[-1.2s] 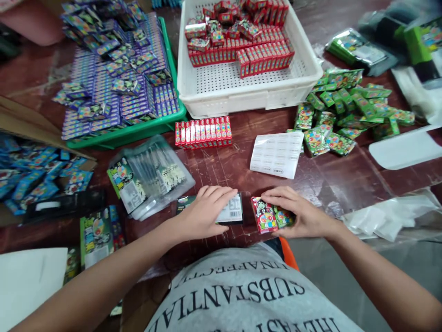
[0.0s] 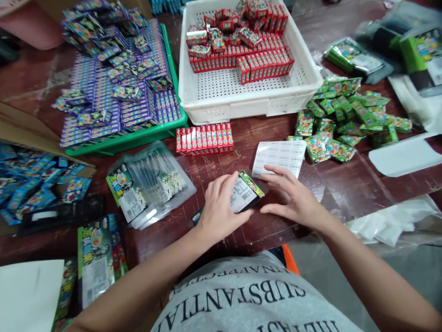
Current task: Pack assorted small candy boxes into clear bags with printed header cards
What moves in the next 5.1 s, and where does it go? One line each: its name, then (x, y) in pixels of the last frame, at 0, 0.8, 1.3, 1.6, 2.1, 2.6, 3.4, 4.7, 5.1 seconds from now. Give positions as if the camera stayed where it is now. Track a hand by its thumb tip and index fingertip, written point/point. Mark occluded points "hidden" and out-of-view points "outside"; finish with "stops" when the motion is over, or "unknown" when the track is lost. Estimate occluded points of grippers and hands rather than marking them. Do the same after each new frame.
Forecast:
clear bag with printed header card: (233, 196) (225, 217) (222, 217) (221, 221) (229, 217) (233, 216) (239, 214) (236, 220) (219, 186)
white sticker sheet: (280, 159) (280, 159) (280, 159) (280, 159) (280, 159) (278, 163) (265, 168) (261, 166) (261, 166)
left hand: (250, 211)/(242, 175) (220, 192)/(220, 182) (214, 187)/(218, 183) (217, 187)/(216, 188) (223, 192)/(223, 188) (227, 182)/(228, 185) (244, 182)/(244, 183) (234, 197)/(233, 186) (185, 179)/(173, 160)
right hand: (262, 212)/(257, 181) (240, 186)/(236, 183) (239, 189)/(236, 176) (232, 187)/(232, 186) (239, 182)/(240, 186) (288, 167)/(305, 163) (279, 159)/(281, 155) (241, 190)/(232, 164) (257, 188)/(279, 155)

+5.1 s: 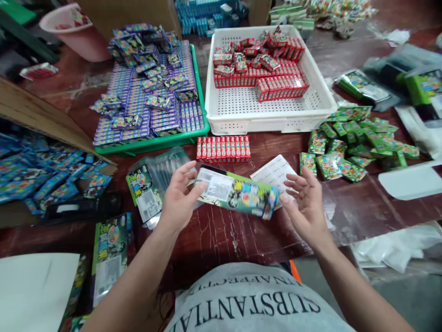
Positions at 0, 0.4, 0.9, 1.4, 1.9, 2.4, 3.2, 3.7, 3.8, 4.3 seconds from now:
clear bag with printed header card: (236, 193) (250, 223) (247, 228) (237, 232) (234, 234) (235, 237) (225, 243) (229, 240) (232, 239) (216, 248)
left hand: (211, 184)/(200, 165) (241, 228)/(234, 205) (244, 224)/(238, 192) (224, 201)/(226, 193) (226, 202)/(226, 203) (229, 207)/(231, 205) (224, 211)/(228, 209) (229, 205)/(231, 202) (230, 205)/(232, 203) (213, 219)/(212, 204)
right hand: (278, 199)/(300, 169) (269, 198)/(282, 164) (263, 207)/(279, 177) (252, 207)/(268, 174) (240, 199)/(249, 171) (241, 213)/(242, 208) (233, 212)/(235, 215) (237, 211)/(241, 207) (237, 208)/(242, 204) (227, 208)/(224, 202)

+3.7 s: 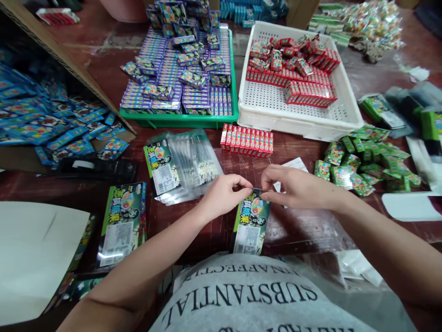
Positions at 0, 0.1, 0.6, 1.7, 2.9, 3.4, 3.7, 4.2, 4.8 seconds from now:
clear bag with printed header card: (251, 222) (253, 222) (241, 226) (110, 216) stops
clear bag with printed header card: hidden hidden hidden (243, 209) (237, 204) (222, 199) stops
blue candy box: hidden hidden hidden hidden hidden hidden (105, 147) (223, 170) (273, 189)
purple candy box: hidden hidden hidden hidden hidden hidden (186, 80) (268, 189) (301, 218)
left hand: (252, 191)/(253, 190) (253, 192)/(254, 190) (240, 200)/(239, 186) (251, 202)/(253, 190) (235, 192)/(234, 199) (154, 174)/(154, 162) (116, 155)/(105, 144) (225, 177)/(228, 159) (270, 205)/(278, 169)
right hand: (265, 197)/(268, 194) (263, 194)/(267, 192) (251, 193)/(246, 188) (253, 191)/(249, 171) (242, 195)/(241, 191) (213, 140)/(219, 132) (187, 89)/(194, 75) (261, 170)/(264, 169) (296, 233)/(295, 197)

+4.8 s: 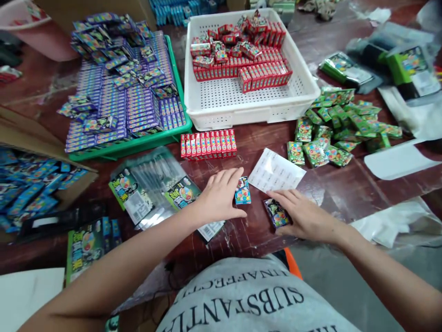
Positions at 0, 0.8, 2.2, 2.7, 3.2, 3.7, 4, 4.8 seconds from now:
clear bag with printed header card: (193, 207) (199, 211) (230, 215) (231, 213) (236, 211) (234, 207) stops
blue candy box: (242, 191) (251, 207) (260, 215) hidden hidden hidden hidden hidden
purple candy box: (277, 213) (270, 208) (272, 216) (268, 213) (264, 209) hidden hidden hidden
red candy box: hidden hidden hidden hidden hidden (233, 145) (238, 137) (293, 204)
green candy box: hidden hidden hidden hidden hidden (316, 149) (321, 150) (341, 176)
left hand: (243, 209)/(242, 169) (212, 237)/(237, 193) (239, 233)/(245, 198) (242, 229)/(246, 194) (246, 233)/(250, 194) (239, 155)/(240, 126) (240, 146)/(242, 120) (294, 216)/(301, 181)
right hand: (276, 229)/(267, 193) (262, 223)/(256, 194) (270, 241)/(261, 197) (273, 226)/(267, 201) (269, 229)/(263, 202) (313, 167)/(314, 139) (316, 165)/(311, 137) (340, 191)/(345, 164)

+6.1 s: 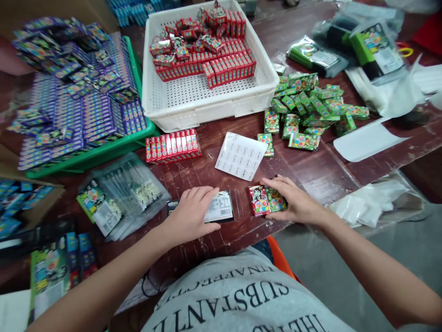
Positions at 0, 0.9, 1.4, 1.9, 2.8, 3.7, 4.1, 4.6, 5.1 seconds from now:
white sticker sheet: (240, 156) (240, 156) (240, 156) (240, 156) (240, 156) (240, 156) (236, 161) (229, 166) (217, 158)
clear bag with printed header card: (206, 208) (218, 213) (221, 207) (217, 221) (200, 227) (204, 223) (203, 219) stops
green candy box: (276, 198) (252, 209) (247, 200) hidden hidden hidden hidden hidden hidden
left hand: (217, 225)/(221, 191) (234, 229)/(234, 197) (236, 222)/(231, 189) (211, 206)/(205, 183) (183, 196)/(188, 196) (188, 195)/(191, 195) (203, 166)/(208, 157) (216, 141)/(219, 148) (218, 138)/(223, 148)
right hand: (270, 216)/(263, 181) (263, 223)/(250, 197) (255, 227)/(243, 190) (232, 195)/(228, 185) (205, 199)/(203, 191) (201, 189)/(205, 197) (226, 142)/(231, 142) (219, 146)/(222, 146) (220, 137)/(219, 113)

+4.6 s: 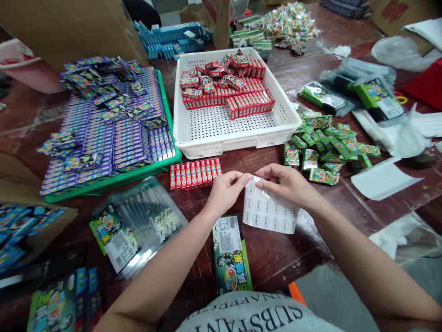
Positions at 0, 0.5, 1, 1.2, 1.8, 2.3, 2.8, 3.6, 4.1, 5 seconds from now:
white sticker sheet: (270, 207) (261, 200) (257, 229) stops
clear bag with printed header card: (231, 255) (231, 255) (229, 257) (227, 264) (224, 270) (221, 268) (237, 256) (235, 273) (236, 273) (239, 278)
left hand: (252, 177)/(251, 182) (252, 173)/(253, 181) (214, 225)/(218, 225) (211, 230)/(216, 232) (211, 236)/(218, 237) (208, 239)/(200, 233) (222, 268)/(214, 247) (218, 242)/(215, 228) (226, 237)/(225, 236) (233, 251)/(233, 240)
right hand: (257, 183)/(256, 181) (256, 174)/(254, 150) (250, 215)/(243, 189) (240, 212)/(236, 185) (225, 233)/(207, 212) (240, 233)/(241, 198) (253, 236)/(268, 192) (244, 239)/(256, 199) (240, 233)/(249, 189) (241, 246)/(234, 230)

